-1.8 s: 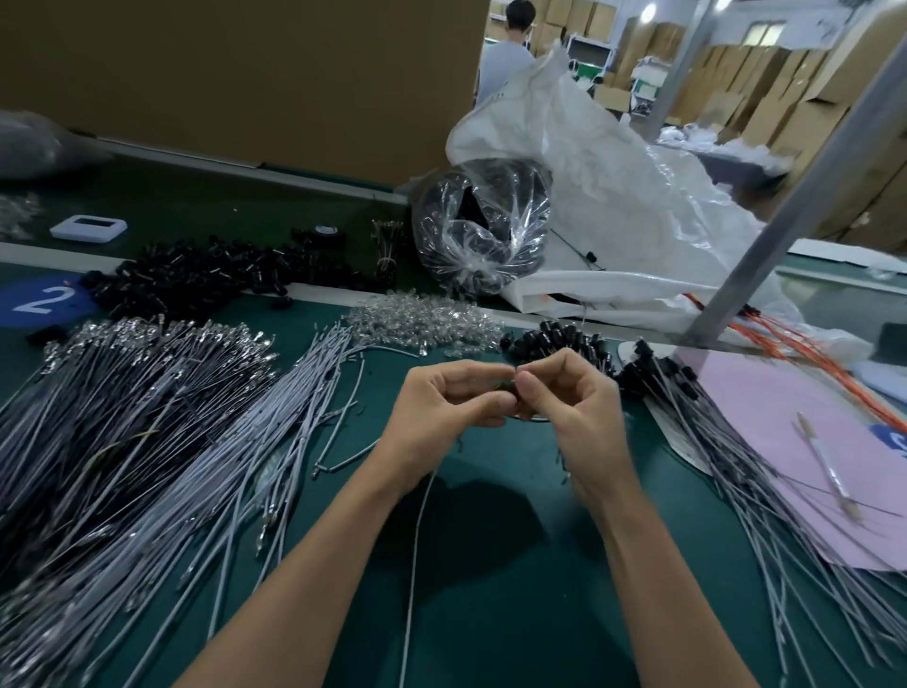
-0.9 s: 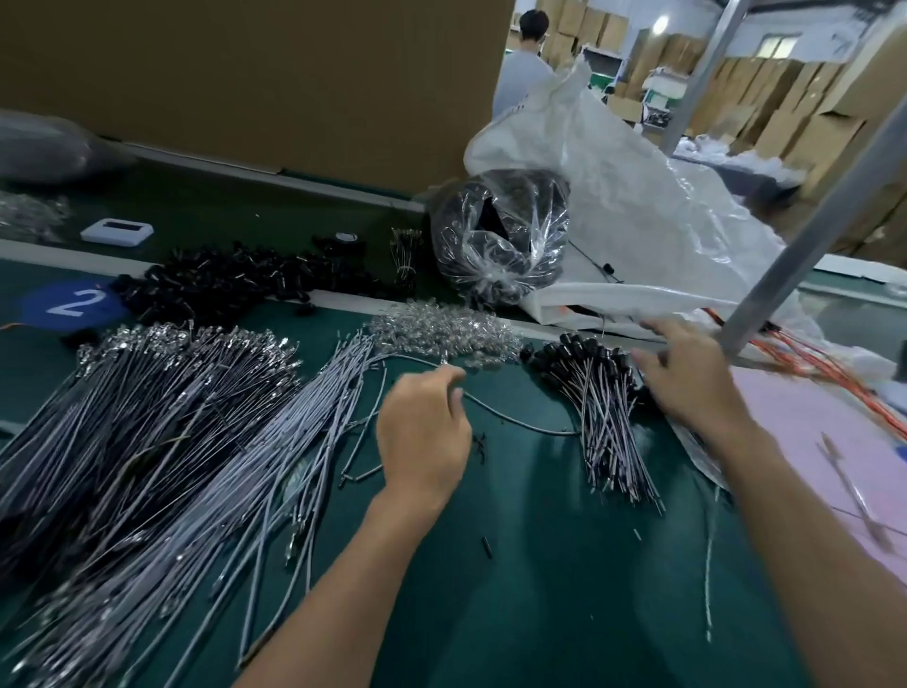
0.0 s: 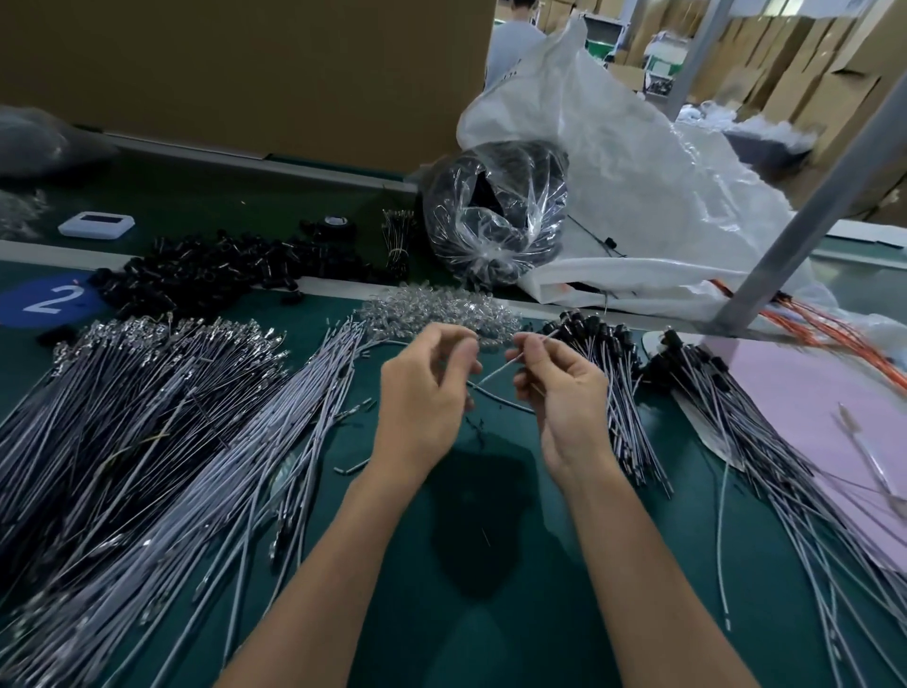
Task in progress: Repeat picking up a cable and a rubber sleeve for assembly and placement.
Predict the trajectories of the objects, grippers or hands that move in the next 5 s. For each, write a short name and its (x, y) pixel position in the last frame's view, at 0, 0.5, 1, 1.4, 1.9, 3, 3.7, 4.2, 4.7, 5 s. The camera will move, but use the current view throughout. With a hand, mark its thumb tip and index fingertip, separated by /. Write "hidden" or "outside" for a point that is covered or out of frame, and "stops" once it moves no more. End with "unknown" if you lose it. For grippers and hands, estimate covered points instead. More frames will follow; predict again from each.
short grey cable: (507, 365) (501, 420) (488, 425) (488, 426) (514, 427) (515, 424) stops
thin dark cable with metal terminal: hidden hidden hidden (369, 293) (510, 430) (512, 423) (510, 421) (507, 397) stops
black rubber sleeve: hidden hidden hidden hidden hidden hidden hidden (381, 267) (453, 343) (448, 338)
left hand: (469, 341)/(476, 342) (228, 350)/(208, 317) (225, 346)/(236, 341) (358, 303)/(368, 292) (477, 434)/(498, 436) (427, 341)/(430, 344) (310, 311)/(296, 297) (385, 268)/(386, 263) (442, 338)/(450, 325) (440, 336)/(445, 324)
right hand: (523, 343)/(510, 339) (504, 358)/(488, 356) (488, 367)/(472, 366) (491, 363)/(472, 365) (489, 368)/(473, 372) (486, 366)/(485, 365) stops

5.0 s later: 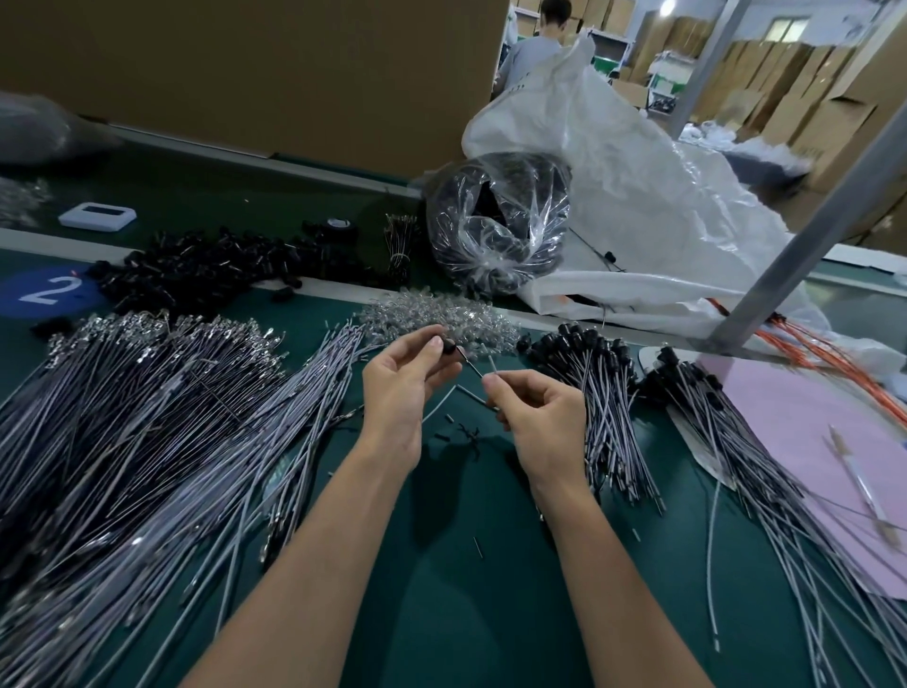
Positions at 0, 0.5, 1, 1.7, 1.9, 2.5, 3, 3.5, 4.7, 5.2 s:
short grey cable: (513, 430) (519, 429) (519, 428) (518, 430) (520, 428) (514, 412) (512, 413) (516, 412) (526, 405) (524, 402)
thin dark cable with metal terminal: (506, 409) (510, 405) (512, 404) (513, 407) (514, 407) (511, 410) (509, 410) (513, 409) (524, 402) (521, 399)
black rubber sleeve: (448, 346) (455, 349) (468, 355) (480, 362) (481, 364) (461, 354) (466, 359) (477, 365) (490, 362) (481, 361)
left hand: (440, 344)/(445, 332) (446, 346)/(452, 334) (464, 352)/(466, 339) (490, 362)/(473, 345) (490, 361)/(488, 357) (454, 333)/(462, 353) (461, 337)/(467, 354) (476, 346)/(476, 359) (485, 351)/(489, 349) (475, 348)/(481, 348)
right hand: (484, 375)/(484, 377) (493, 372)/(490, 376) (494, 371)/(492, 375) (494, 375)/(491, 375) (491, 373)/(500, 375) (494, 377)/(494, 385) (487, 382)/(492, 385) (492, 382)/(497, 391) (507, 371)/(500, 370) (502, 373)/(500, 371)

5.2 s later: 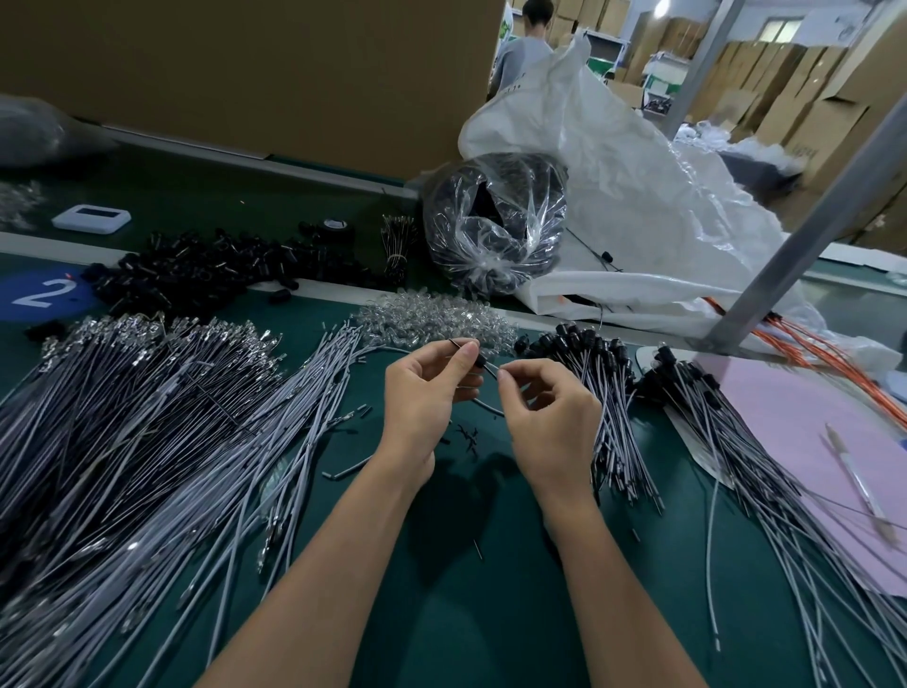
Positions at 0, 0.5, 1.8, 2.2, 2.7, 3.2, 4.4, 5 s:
black rubber sleeve: (479, 360) (492, 366) (503, 371) (498, 374) stops
left hand: (474, 347)/(479, 347) (489, 354)/(490, 355) (499, 367)/(497, 360) (495, 368)/(495, 362) (487, 361)/(486, 356) (493, 364)/(491, 358) (498, 364)/(498, 360) (494, 357)/(498, 354)

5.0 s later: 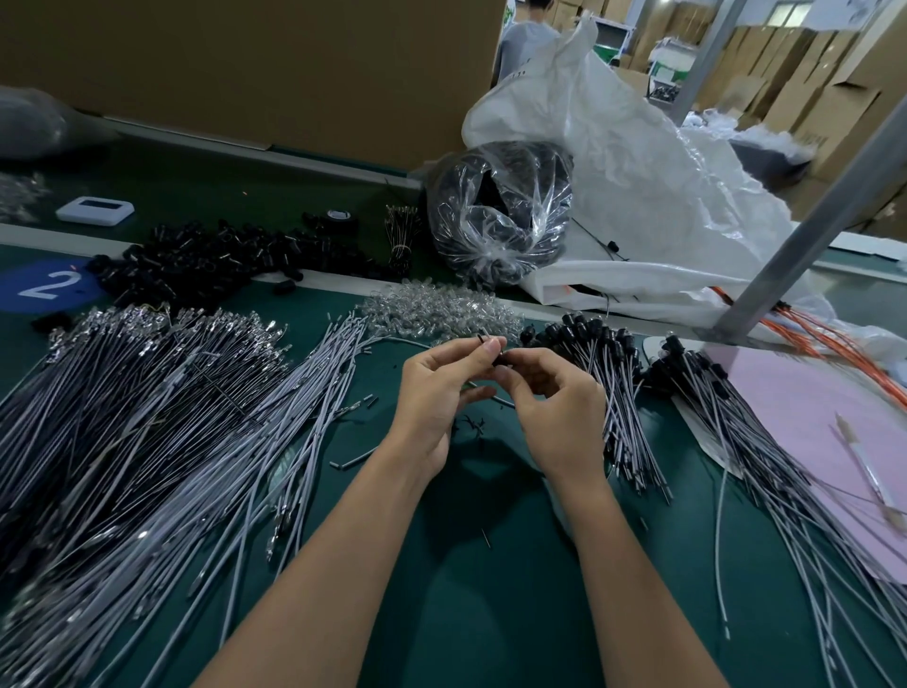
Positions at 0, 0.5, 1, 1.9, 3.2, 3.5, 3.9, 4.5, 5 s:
short grey cable: (530, 392) (464, 348) (614, 342) (512, 425) (521, 422) stops
thin dark cable with metal terminal: (527, 389) (454, 341) (612, 338) (516, 438) (523, 426) stops
black rubber sleeve: (500, 359) (494, 362) (612, 332) (492, 353) (488, 356) (491, 356) (489, 355) (491, 362) (490, 364)
left hand: (500, 346)/(505, 343) (381, 295)/(389, 296) (414, 281)/(465, 289) (495, 343)/(505, 346) (492, 339)/(489, 333) (495, 339)/(486, 333) (487, 338)/(488, 329) (495, 352)/(490, 342) (496, 350)/(492, 337)
right hand: (498, 367)/(498, 356) (494, 370)/(500, 365) (609, 332)/(588, 326) (497, 360)/(498, 346) (484, 373)/(483, 369) (486, 371)/(485, 370) (485, 374)/(485, 370) stops

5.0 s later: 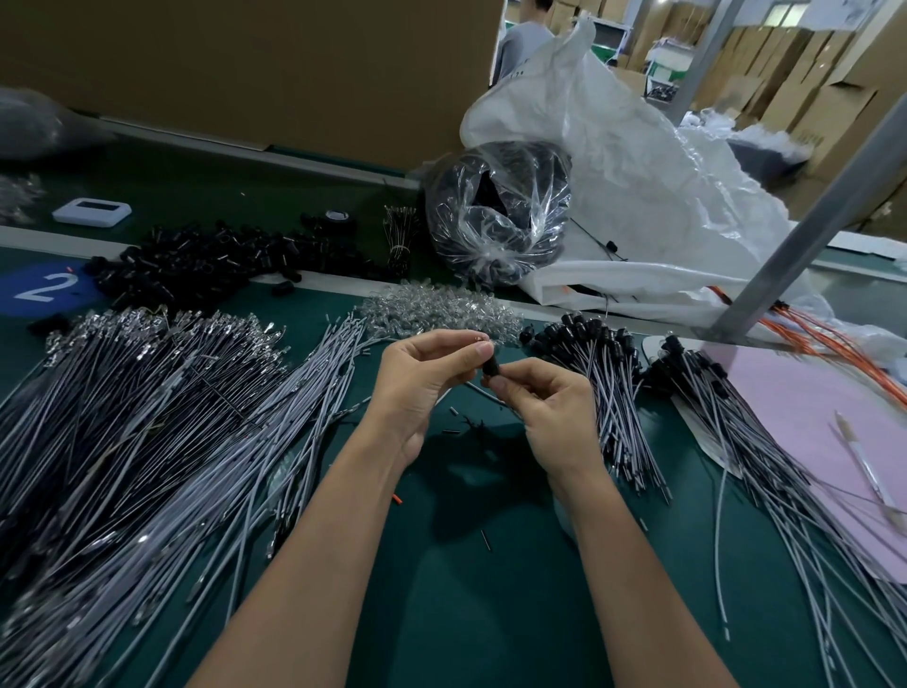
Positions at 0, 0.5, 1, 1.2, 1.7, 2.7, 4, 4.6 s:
short grey cable: (526, 426) (525, 425) (527, 424) (528, 423) (529, 422) (504, 385) (438, 440) (443, 438)
thin dark cable with metal terminal: (527, 430) (527, 429) (528, 428) (529, 427) (531, 426) (507, 390) (433, 443) (437, 443)
black rubber sleeve: (490, 366) (490, 365) (490, 366) (491, 362) (494, 362) (477, 317) (491, 350) (511, 365)
left hand: (496, 353)/(491, 339) (494, 354)/(489, 347) (495, 354)/(490, 345) (496, 352)/(486, 346) (502, 345)/(495, 341) (493, 331)/(511, 342) (482, 349)/(482, 342) (511, 380)/(510, 365)
right hand: (487, 382)/(487, 373) (487, 380)/(485, 369) (491, 382)/(485, 372) (493, 377)/(486, 372) (493, 369)/(491, 383) (487, 367)/(482, 371) (512, 338)/(504, 335) (530, 350)/(518, 350)

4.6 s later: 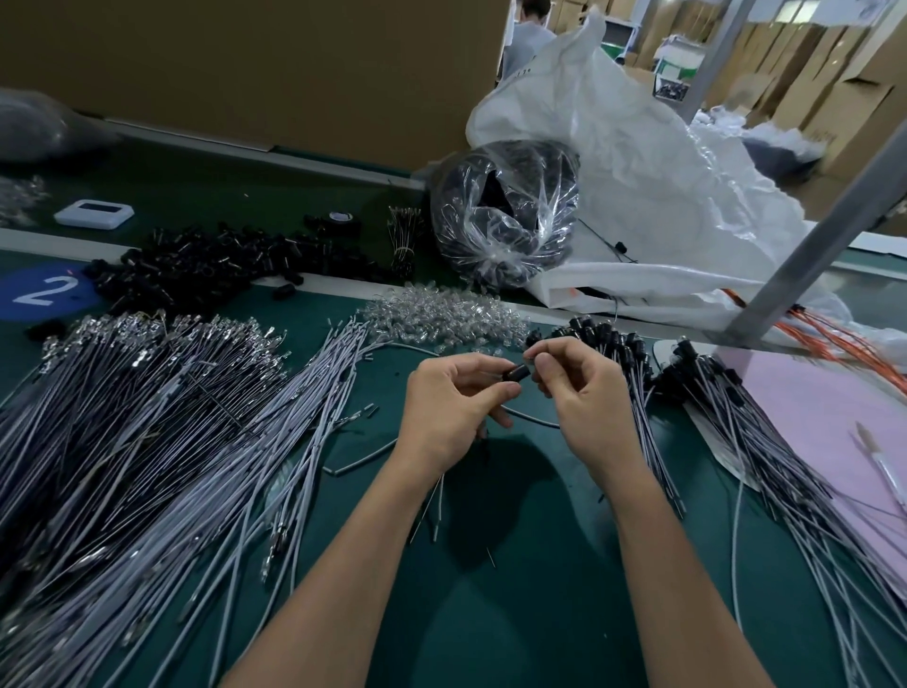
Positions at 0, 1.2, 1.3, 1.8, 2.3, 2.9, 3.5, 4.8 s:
short grey cable: (448, 447) (447, 445) (447, 447) (446, 454) (470, 447) hidden hidden hidden
thin dark cable with metal terminal: (442, 452) (443, 450) (442, 452) (442, 458) (467, 453) hidden hidden hidden
black rubber sleeve: (519, 372) (523, 381) (523, 384) (528, 390) (557, 379) hidden hidden hidden
left hand: (518, 388)/(518, 372) (517, 396)/(521, 376) (519, 398)/(522, 380) (526, 401)/(534, 378) (557, 392)/(556, 367) (513, 353)/(511, 352) (352, 375)/(368, 363) (433, 390)/(411, 349)
right hand: (538, 356)/(526, 356) (536, 374)/(535, 373) (535, 376)/(534, 378) (537, 390)/(537, 388) (569, 360)/(546, 365) (627, 308)/(634, 309) (489, 381)/(482, 390) (472, 389)/(461, 371)

